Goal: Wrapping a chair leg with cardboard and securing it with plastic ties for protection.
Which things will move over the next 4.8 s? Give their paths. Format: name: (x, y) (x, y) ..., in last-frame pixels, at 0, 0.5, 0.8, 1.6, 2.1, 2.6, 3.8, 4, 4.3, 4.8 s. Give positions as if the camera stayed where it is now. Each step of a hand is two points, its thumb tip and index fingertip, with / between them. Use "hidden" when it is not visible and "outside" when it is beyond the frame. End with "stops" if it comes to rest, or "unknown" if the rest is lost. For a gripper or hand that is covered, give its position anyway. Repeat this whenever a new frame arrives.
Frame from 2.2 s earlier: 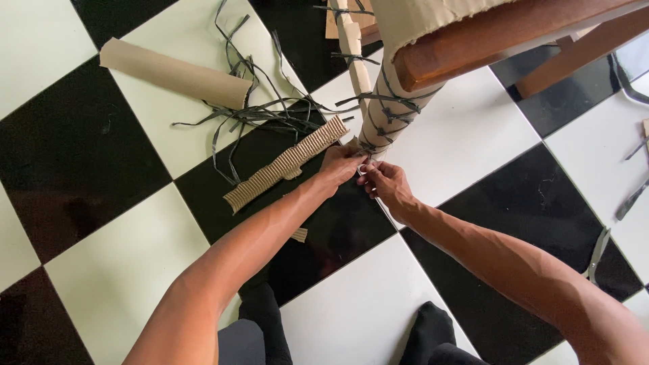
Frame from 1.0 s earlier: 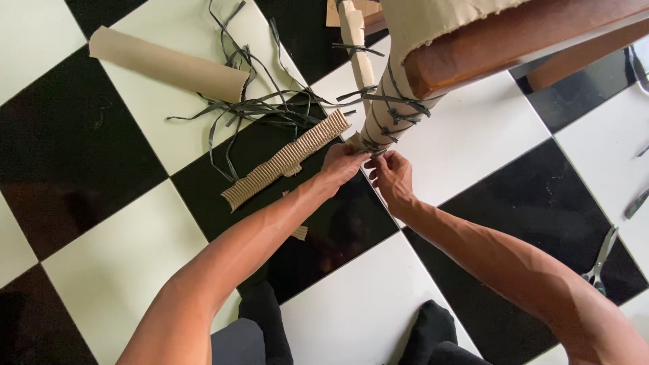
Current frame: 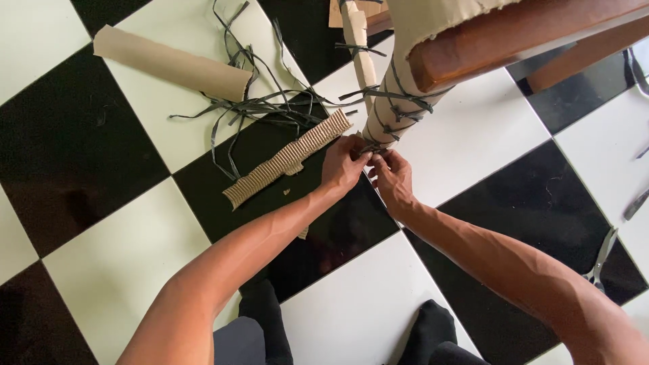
left hand: (370, 154)/(365, 151) (371, 151)/(366, 149) (371, 155)/(365, 151) (361, 149)/(359, 146) (354, 149)/(351, 148) (322, 175)/(309, 178) (330, 177)/(333, 171) stops
right hand: (373, 154)/(370, 156) (375, 149)/(370, 157) (375, 150)/(370, 153) (378, 152)/(373, 157) (385, 164)/(385, 172) (419, 178)/(420, 181) stops

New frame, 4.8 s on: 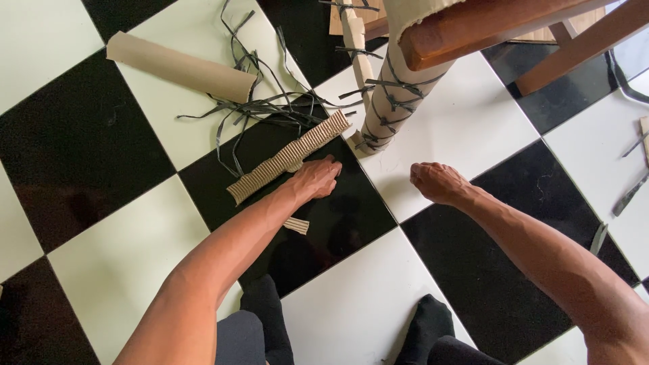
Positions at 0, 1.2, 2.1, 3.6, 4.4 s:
wooden chair: (460, 33) (432, 43) (396, 34) (454, 29) (443, 28)
bunch of black plastic ties: (256, 107) (256, 107) (256, 107) (256, 107) (214, 132)
left hand: (330, 181)/(332, 176) (397, 117)/(369, 84) (360, 121)/(336, 83) (237, 116)/(217, 92) (244, 102)/(228, 70)
right hand: (414, 178)/(413, 178) (628, 24)/(629, 29) (619, 31)/(629, 18) (503, 90)/(537, 45) (495, 93)/(527, 60)

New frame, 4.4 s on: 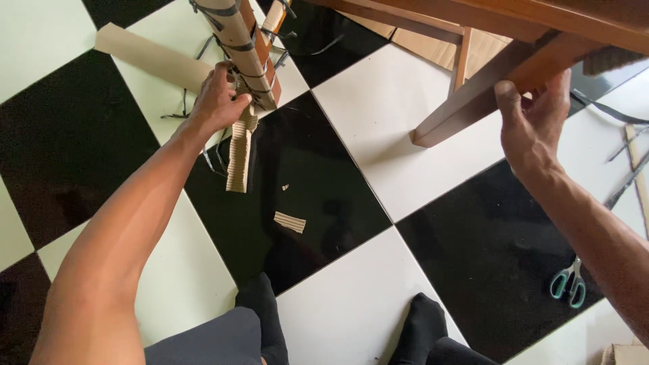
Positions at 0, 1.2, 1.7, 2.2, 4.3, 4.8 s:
wooden chair: (446, 25) (429, 33) (452, 42) (429, 44) hidden hidden
curved cardboard sheet: (162, 61) (158, 70) (149, 91) (149, 91) (149, 91) (159, 100)
narrow corrugated cardboard strip: (241, 145) (226, 139) (219, 162) stops
bunch of black plastic ties: (216, 127) (200, 119) (212, 177) stops
left hand: (245, 98)/(230, 65) (228, 121)/(225, 100) (221, 93)/(224, 77) (235, 77)/(234, 62) (198, 143)/(167, 145) (200, 152)/(154, 147)
right hand: (497, 88)/(528, 57) (564, 95)/(546, 92) (570, 121)/(573, 122) (592, 173)/(593, 184) unknown

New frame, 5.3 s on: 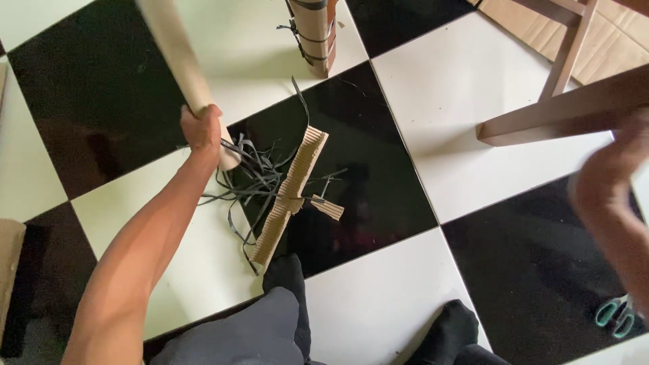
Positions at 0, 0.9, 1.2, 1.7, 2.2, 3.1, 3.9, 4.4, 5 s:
wooden chair: (568, 56) (568, 56) (568, 56) (568, 56) (568, 56) outside (607, 1) stops
curved cardboard sheet: (186, 71) (434, 194) (480, 197) (623, 183) (648, 121) (504, 128) (543, 187) (566, 179) (552, 186)
narrow corrugated cardboard strip: (290, 197) (290, 197) (342, 205) (323, 211) (350, 248) stops
bunch of black plastic ties: (253, 177) (253, 177) (267, 173) (268, 176) (411, 238) stops
left hand: (215, 113)/(206, 106) (330, 207)/(322, 204) (333, 207)/(334, 197) (299, 217)/(305, 194) outside outside (469, 128)/(489, 94) (458, 114)/(492, 91) (444, 112)/(510, 101)
right hand: (631, 129)/(622, 111) (406, 217)/(391, 175) (409, 212)/(406, 186) (560, 178)/(555, 161) (577, 118)/(616, 100) (416, 124)/(463, 75) (469, 155)/(473, 169) (465, 131)/(450, 139) (452, 133)/(436, 140)

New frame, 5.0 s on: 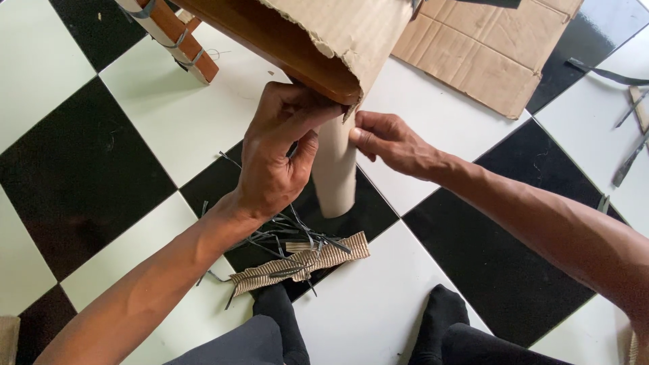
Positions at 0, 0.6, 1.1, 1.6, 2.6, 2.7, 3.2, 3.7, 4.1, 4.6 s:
curved cardboard sheet: (334, 164) (342, 190) (343, 132) (336, 118) (333, 109) (334, 110) (335, 114) (333, 115) (335, 117) (342, 115)
left hand: (315, 127)/(344, 107) (327, 168)/(328, 143) (339, 104)/(326, 87) (339, 97)/(321, 90) (325, 91)/(324, 61) (330, 93)/(327, 58) (360, 107)/(328, 54) (352, 119)/(330, 72) (349, 124)/(326, 66) (352, 123)/(321, 62)
right hand: (355, 138)/(350, 147) (350, 167)/(358, 178) (367, 94)/(368, 99) (320, 119)/(346, 71) (307, 115)/(320, 79) (308, 114)/(318, 76) (324, 132)/(322, 90) (337, 143)/(335, 112) (337, 148)/(330, 114) (324, 151)/(324, 127)

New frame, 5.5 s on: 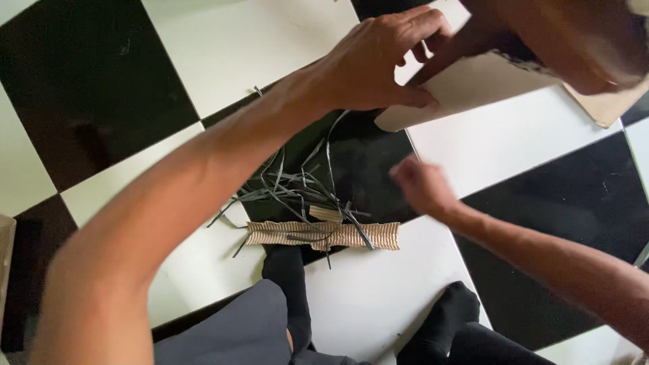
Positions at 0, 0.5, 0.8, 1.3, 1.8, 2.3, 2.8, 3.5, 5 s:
curved cardboard sheet: (467, 89) (471, 92) (462, 88) (459, 87) (451, 88) (448, 91) (443, 96) (448, 97) (455, 102)
black plastic tie: (329, 152) (349, 150) (476, 150) (647, 72) (564, 82) (540, 89) (534, 94) (508, 78) (511, 76)
left hand: (428, 107)/(445, 47) (434, 103)/(454, 47) (438, 98)/(472, 35) (447, 104)/(446, 52) (443, 104)/(433, 52) (455, 107)/(442, 35) (458, 97)/(454, 21) (448, 71)/(424, 54) (471, 64)/(445, 97)
right hand: (394, 171)/(405, 172) (353, 166)/(360, 165) (470, 136)/(477, 136) (626, 59)/(633, 57) (472, 79)/(503, 49) (447, 81)/(476, 43) (443, 81)/(460, 62) (441, 91)/(490, 66) (478, 97)/(491, 113)

